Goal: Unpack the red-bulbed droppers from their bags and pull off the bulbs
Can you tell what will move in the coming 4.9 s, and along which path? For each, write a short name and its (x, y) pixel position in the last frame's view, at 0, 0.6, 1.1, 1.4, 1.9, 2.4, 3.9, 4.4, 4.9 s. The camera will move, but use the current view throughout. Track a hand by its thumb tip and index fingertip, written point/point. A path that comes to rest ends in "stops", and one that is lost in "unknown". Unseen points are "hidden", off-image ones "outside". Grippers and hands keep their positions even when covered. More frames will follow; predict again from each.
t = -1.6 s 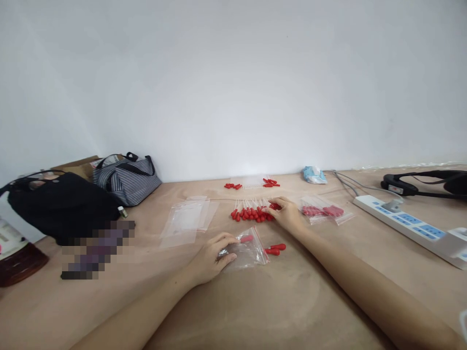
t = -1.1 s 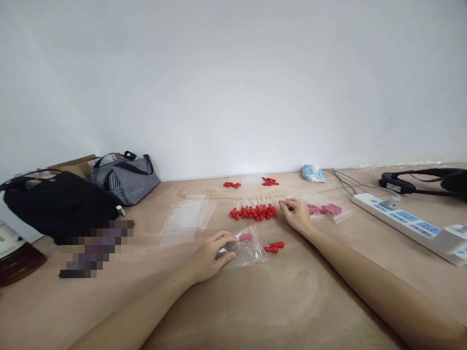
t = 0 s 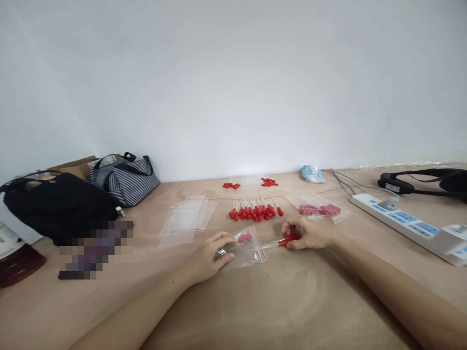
clear zip bag: (243, 249) (243, 249) (243, 249) (243, 249) (244, 250) (245, 250) (173, 231) (177, 226) (168, 243)
clear zip bag: (328, 208) (328, 208) (328, 208) (328, 208) (328, 208) (328, 208) (330, 207) (328, 206) (262, 225)
pair of red-bulbed droppers: (282, 241) (298, 202) (282, 205) (278, 207) (280, 209) (280, 209) hidden hidden hidden
red-bulbed dropper: (241, 239) (241, 239) (241, 239) (241, 239) (241, 239) (258, 234) hidden hidden hidden
left hand: (232, 255)/(239, 244) (232, 254)/(240, 244) (233, 255)/(240, 245) (232, 255)/(240, 244) (233, 255)/(241, 242) (236, 260)/(244, 239) (168, 227)/(173, 220) (193, 223)/(192, 215) (225, 231)/(229, 225)
right hand: (288, 247)/(283, 239) (299, 204)/(294, 202) (279, 204)/(276, 204) (278, 206)/(273, 207) (257, 240)/(257, 242) (266, 234)/(268, 235) (307, 205)/(316, 205) (319, 198)/(322, 202) (273, 206)/(277, 215)

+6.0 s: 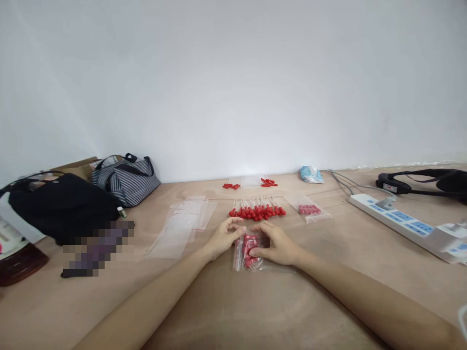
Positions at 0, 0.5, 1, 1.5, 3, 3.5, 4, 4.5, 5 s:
clear zip bag: (250, 251) (252, 246) (253, 251) (257, 249) (259, 246) (260, 247) (259, 245) (257, 242) (256, 241)
left hand: (249, 232)/(244, 224) (248, 249)/(239, 227) (250, 257)/(242, 233) (239, 252)/(247, 252) (235, 250)/(242, 259) (237, 244)/(243, 244) (241, 251)/(244, 251) (243, 253)/(244, 241) (247, 256)/(241, 240)
right hand: (250, 256)/(250, 234) (253, 242)/(247, 234) (246, 244)/(243, 248) (251, 240)/(247, 245) (251, 249)/(246, 252) (273, 265)/(265, 240) (273, 260)/(262, 239) (271, 248)/(266, 236) (263, 243)/(267, 237)

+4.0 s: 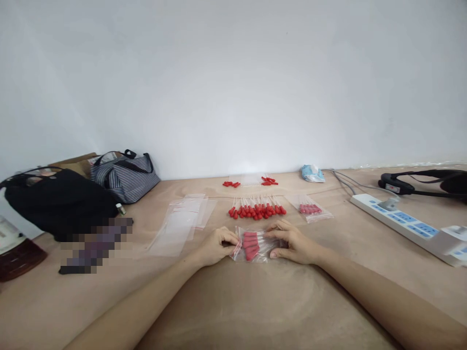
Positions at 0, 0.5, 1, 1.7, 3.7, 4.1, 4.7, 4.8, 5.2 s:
bunch of red-bulbed droppers: (255, 250) (255, 250) (255, 250) (248, 240) (227, 209) stops
pair of red-bulbed droppers: (255, 235) (255, 235) (255, 235) (255, 235) (255, 235) (255, 235) (245, 238) stops
left hand: (241, 250)/(243, 250) (242, 252)/(243, 240) (247, 256)/(240, 239) (240, 245)/(242, 243) (231, 200)/(229, 201) (226, 211)/(220, 215) (238, 243)/(243, 238) (239, 245)/(243, 238) (237, 244)/(237, 243)
right hand: (272, 260)/(262, 238) (270, 248)/(266, 235) (263, 242)/(267, 236) (264, 240)/(266, 236) (267, 240)/(269, 238) (267, 240)/(269, 238) (269, 247)/(265, 240) stops

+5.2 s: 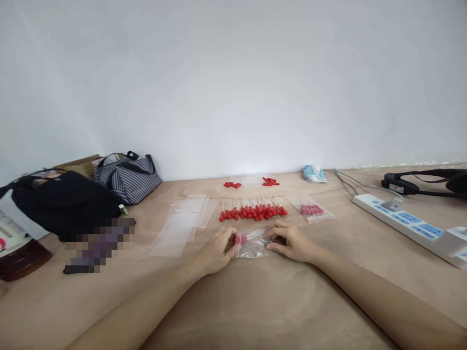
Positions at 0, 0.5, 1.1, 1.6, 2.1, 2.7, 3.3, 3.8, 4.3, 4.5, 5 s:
clear zip bag: (253, 244) (250, 246) (251, 246) (250, 245) (250, 245) (253, 249) (204, 208) (184, 216) (181, 220) stops
clear zip bag: (311, 209) (311, 209) (311, 209) (311, 209) (311, 209) (311, 209) (311, 209) (314, 202) (316, 196) (278, 242) (244, 255)
pair of red-bulbed droppers: (243, 239) (225, 243) (200, 258) (219, 206) (221, 213) (214, 213) stops
left hand: (238, 244)/(238, 244) (221, 245)/(223, 242) (206, 258)/(201, 260) (227, 201)/(225, 204) (231, 200)/(229, 201) (244, 265)/(254, 247) (194, 211)/(188, 206) (174, 217)/(168, 211) (217, 230)/(219, 229) (219, 231)/(223, 228) (241, 267)/(246, 239)
right hand: (269, 247)/(265, 240) (269, 246)/(266, 240) (268, 246)/(266, 240) (268, 246)/(266, 241) (268, 246)/(264, 237) (267, 256)/(254, 239) (292, 209)/(290, 210) unknown

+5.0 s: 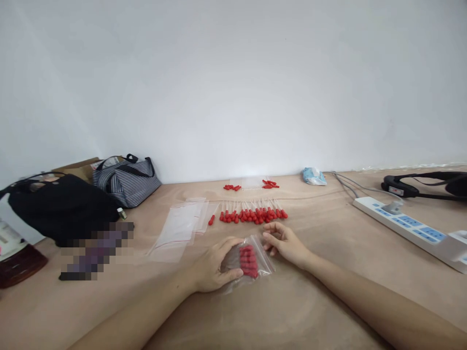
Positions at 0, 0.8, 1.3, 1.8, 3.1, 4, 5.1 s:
left hand: (242, 272)/(246, 244) (256, 248)/(265, 247) (254, 247)/(262, 247) (256, 249)/(267, 248) (253, 249)/(251, 253) (239, 271)/(252, 249) (241, 271)/(253, 245)
right hand: (261, 235)/(263, 231) (259, 247)/(259, 238) (259, 252)/(257, 239) (258, 253)/(255, 241) (261, 255)/(261, 259) (264, 253)/(254, 256) (257, 256)/(247, 248)

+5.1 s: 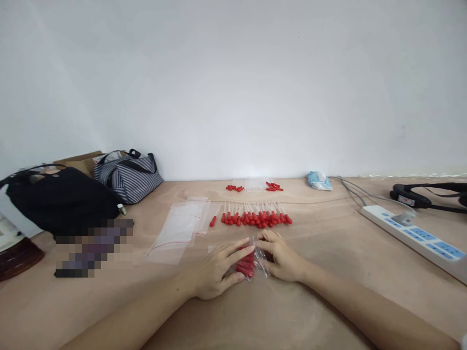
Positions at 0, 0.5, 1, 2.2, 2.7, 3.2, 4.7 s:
bunch of red-bulbed droppers: (244, 256) (244, 256) (245, 255) (268, 252) (273, 251) (311, 208) (292, 218)
left hand: (242, 277)/(256, 250) (241, 274)/(250, 242) (242, 275)/(247, 241) (242, 276)/(251, 251) (242, 276)/(251, 251) (244, 278)/(257, 263) (237, 266)/(247, 249)
right hand: (259, 262)/(249, 252) (257, 258)/(246, 250) (262, 264)/(252, 254) (272, 259)/(265, 250) (274, 256)/(272, 254) (305, 209)/(306, 208) (258, 274)/(254, 263)

